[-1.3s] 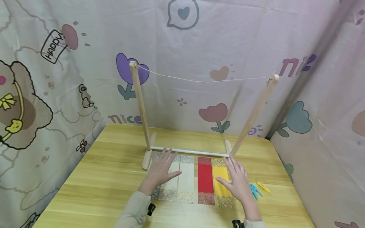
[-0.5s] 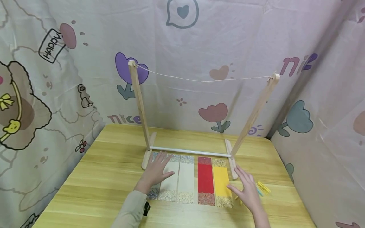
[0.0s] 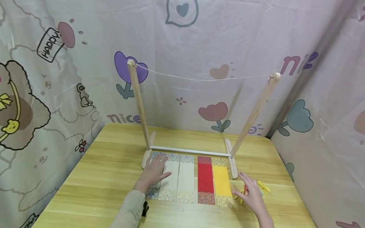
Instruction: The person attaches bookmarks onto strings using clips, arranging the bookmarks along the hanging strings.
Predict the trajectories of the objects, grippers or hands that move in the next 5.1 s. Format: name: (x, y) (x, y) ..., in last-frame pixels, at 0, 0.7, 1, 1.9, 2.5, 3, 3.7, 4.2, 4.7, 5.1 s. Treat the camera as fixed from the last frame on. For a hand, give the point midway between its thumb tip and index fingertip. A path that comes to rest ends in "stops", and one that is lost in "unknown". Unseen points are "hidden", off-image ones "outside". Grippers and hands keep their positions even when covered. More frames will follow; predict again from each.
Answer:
yellow clothespin: (240, 195) (240, 195) (240, 195) (240, 195) (240, 195) (239, 194) (241, 193) (240, 191) (241, 188) (239, 185)
left hand: (165, 166) (160, 166) (159, 166) (157, 164) (158, 166) (158, 166) (158, 165) (154, 159) (152, 159) (154, 156)
right hand: (234, 185) (236, 192) (237, 195) (236, 198) (237, 198) (236, 198) (237, 197) (235, 193) (237, 188) (238, 186)

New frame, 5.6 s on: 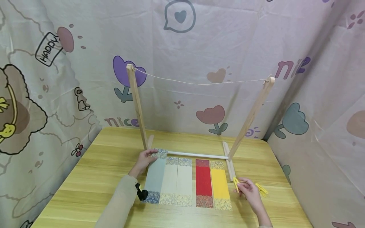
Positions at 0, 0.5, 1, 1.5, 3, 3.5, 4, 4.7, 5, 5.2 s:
gray-green bookmark with blue ends: (156, 176) (158, 172) (159, 168) (162, 163) (163, 148) (163, 143) (163, 139) (162, 135) (161, 132) (161, 130)
yellow clothespin: (236, 184) (235, 179) (233, 172) (230, 165) (221, 146) (219, 140) (215, 133) (208, 123) (206, 119) (204, 115)
left hand: (153, 155) (155, 152) (155, 149) (157, 144) (155, 130) (155, 126) (155, 124) (153, 119) (151, 116) (150, 115)
right hand: (236, 184) (234, 179) (230, 175) (227, 168) (218, 148) (218, 142) (214, 135) (210, 124) (208, 119) (206, 115)

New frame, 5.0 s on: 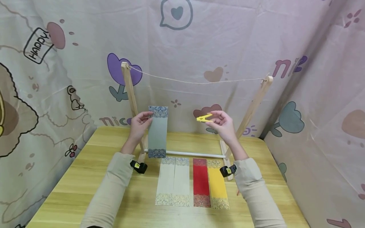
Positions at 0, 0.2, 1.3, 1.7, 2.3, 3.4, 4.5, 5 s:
gray-green bookmark with blue ends: (158, 132) (157, 130) (157, 123) (156, 122) (156, 118) (156, 112) (153, 108) (152, 108)
yellow clothespin: (204, 118) (201, 115) (190, 98) (185, 89) (178, 80) (158, 75) (155, 69) (153, 73)
left hand: (147, 116) (147, 115) (143, 108) (142, 105) (141, 103) (140, 97) (138, 93) (138, 92)
right hand: (206, 118) (204, 115) (193, 98) (188, 89) (180, 81) (159, 74) (157, 68) (155, 71)

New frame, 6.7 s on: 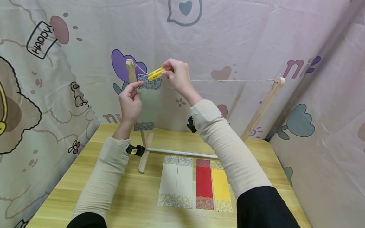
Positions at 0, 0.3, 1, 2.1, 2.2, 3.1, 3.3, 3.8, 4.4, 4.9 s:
gray-green bookmark with blue ends: (148, 104) (148, 102) (150, 104) (155, 110) stops
left hand: (136, 87) (135, 85) (137, 87) (155, 93) (155, 94) (155, 98) (157, 101) (161, 108) (164, 118) (166, 125)
right hand: (157, 68) (156, 68) (163, 68) (174, 82) (175, 83) (204, 96) (209, 100) (227, 110) (236, 123) (237, 131)

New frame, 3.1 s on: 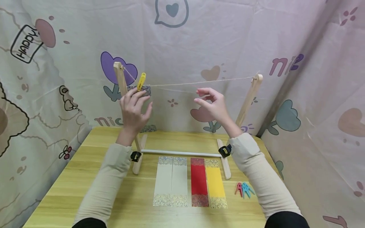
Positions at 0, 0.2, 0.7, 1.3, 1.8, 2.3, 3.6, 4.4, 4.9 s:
left hand: (145, 99) (147, 101) (152, 109) (155, 118) (157, 125) (158, 132) (162, 149) (162, 160) (162, 167)
right hand: (193, 95) (198, 99) (216, 108) (225, 121) (227, 128) (230, 139) (234, 162) (236, 177) (237, 185)

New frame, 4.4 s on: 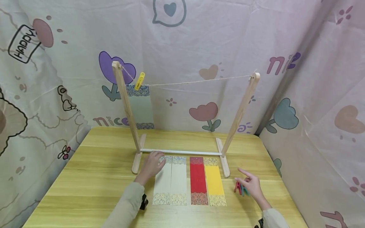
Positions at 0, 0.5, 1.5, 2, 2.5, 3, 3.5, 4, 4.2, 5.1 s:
left hand: (161, 159) (161, 166) (160, 172) (160, 172) (160, 173) (160, 173) (159, 173) (157, 170) stops
right hand: (235, 176) (235, 183) (236, 188) (236, 188) (236, 189) (236, 187) stops

